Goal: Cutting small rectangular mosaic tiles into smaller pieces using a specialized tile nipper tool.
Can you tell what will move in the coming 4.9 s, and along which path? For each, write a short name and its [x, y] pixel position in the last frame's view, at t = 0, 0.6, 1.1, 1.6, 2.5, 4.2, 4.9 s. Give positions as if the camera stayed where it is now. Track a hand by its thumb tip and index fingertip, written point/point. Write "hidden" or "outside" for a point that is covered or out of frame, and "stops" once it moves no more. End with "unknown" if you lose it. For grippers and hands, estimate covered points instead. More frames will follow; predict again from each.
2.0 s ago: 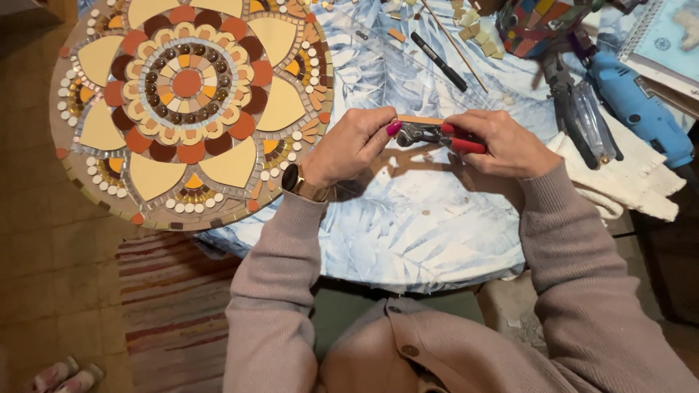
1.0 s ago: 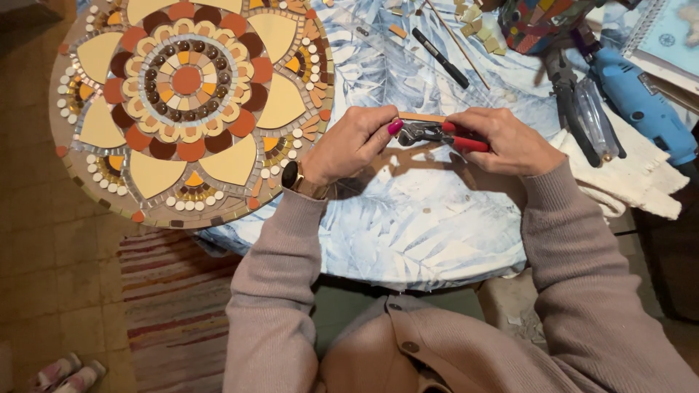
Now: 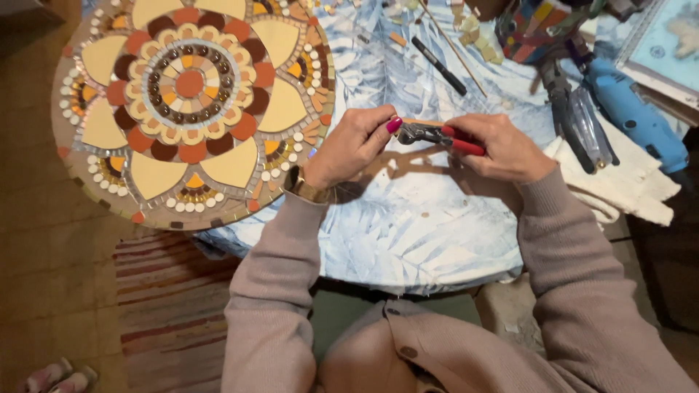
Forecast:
thin tan-orange tile strip: [419, 121] [396, 115] stops
right hand: [459, 155]/[444, 130] [453, 156]/[438, 117] [450, 152]/[437, 121] [449, 152]/[436, 122] [451, 149]/[442, 116] [451, 149]/[442, 119] [448, 149]/[441, 123]

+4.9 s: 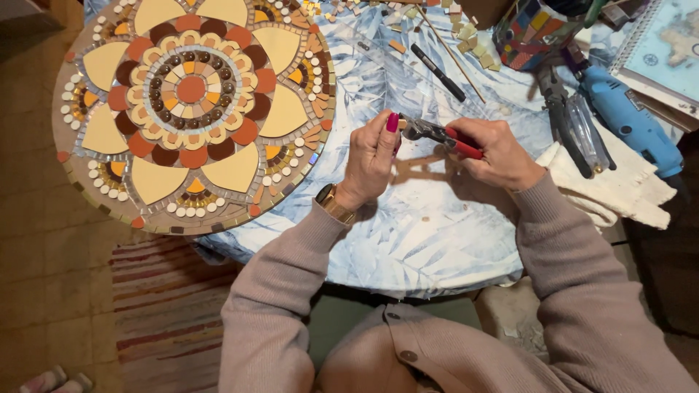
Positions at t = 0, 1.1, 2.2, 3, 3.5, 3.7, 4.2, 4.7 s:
thin tan-orange tile strip: [402, 123] [403, 124] [402, 122] [403, 125] [403, 122] [403, 124] [404, 124] [428, 135]

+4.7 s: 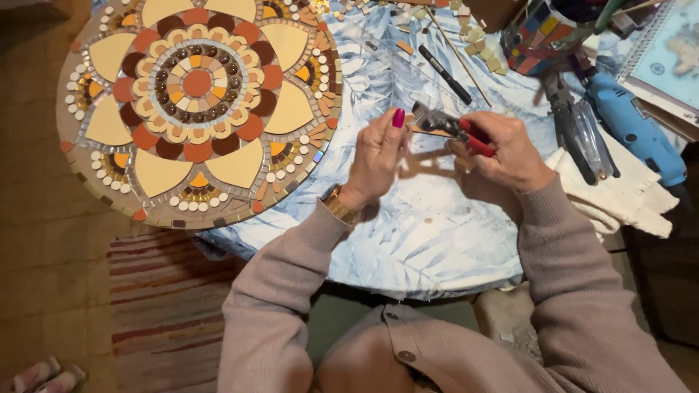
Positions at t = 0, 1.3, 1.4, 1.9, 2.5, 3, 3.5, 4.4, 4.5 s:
red-handled tile nipper: [450, 124] [442, 123] [441, 123] [435, 133] [434, 134] [435, 136] [436, 133] [418, 125] hidden
thin tan-orange tile strip: [430, 133] hidden hidden [422, 120] [426, 121] [427, 123] [424, 121] [391, 135] [390, 128]
left hand: [399, 117]/[405, 144] [393, 98]/[390, 90] [395, 99]/[394, 95] [401, 104]/[400, 101] [404, 110]/[404, 105] [403, 110]/[404, 106] [400, 112]/[396, 123] [366, 127]/[373, 125] [351, 127]/[355, 136]
right hand: [462, 147]/[457, 124] [460, 149]/[452, 119] [458, 150]/[451, 120] [457, 153]/[445, 122] [459, 155]/[446, 122] [458, 153]/[444, 127] [456, 153]/[442, 128] [423, 150]/[408, 123] unknown

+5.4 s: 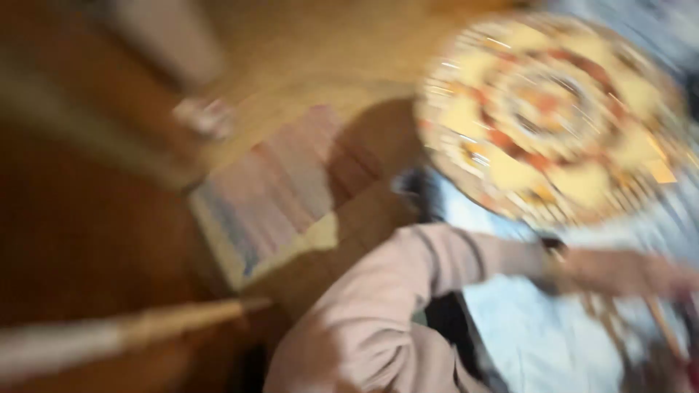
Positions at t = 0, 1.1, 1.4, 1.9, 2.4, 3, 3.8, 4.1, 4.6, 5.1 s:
thin tan-orange tile strip: [664, 325] outside outside outside outside outside outside stops
left hand: [669, 261]/[667, 267] outside/[698, 273] outside/[697, 282] outside/[695, 283] outside/[690, 282] outside/[692, 283] outside/[688, 284] outside/[691, 286] outside/[689, 285] outside/[691, 285]

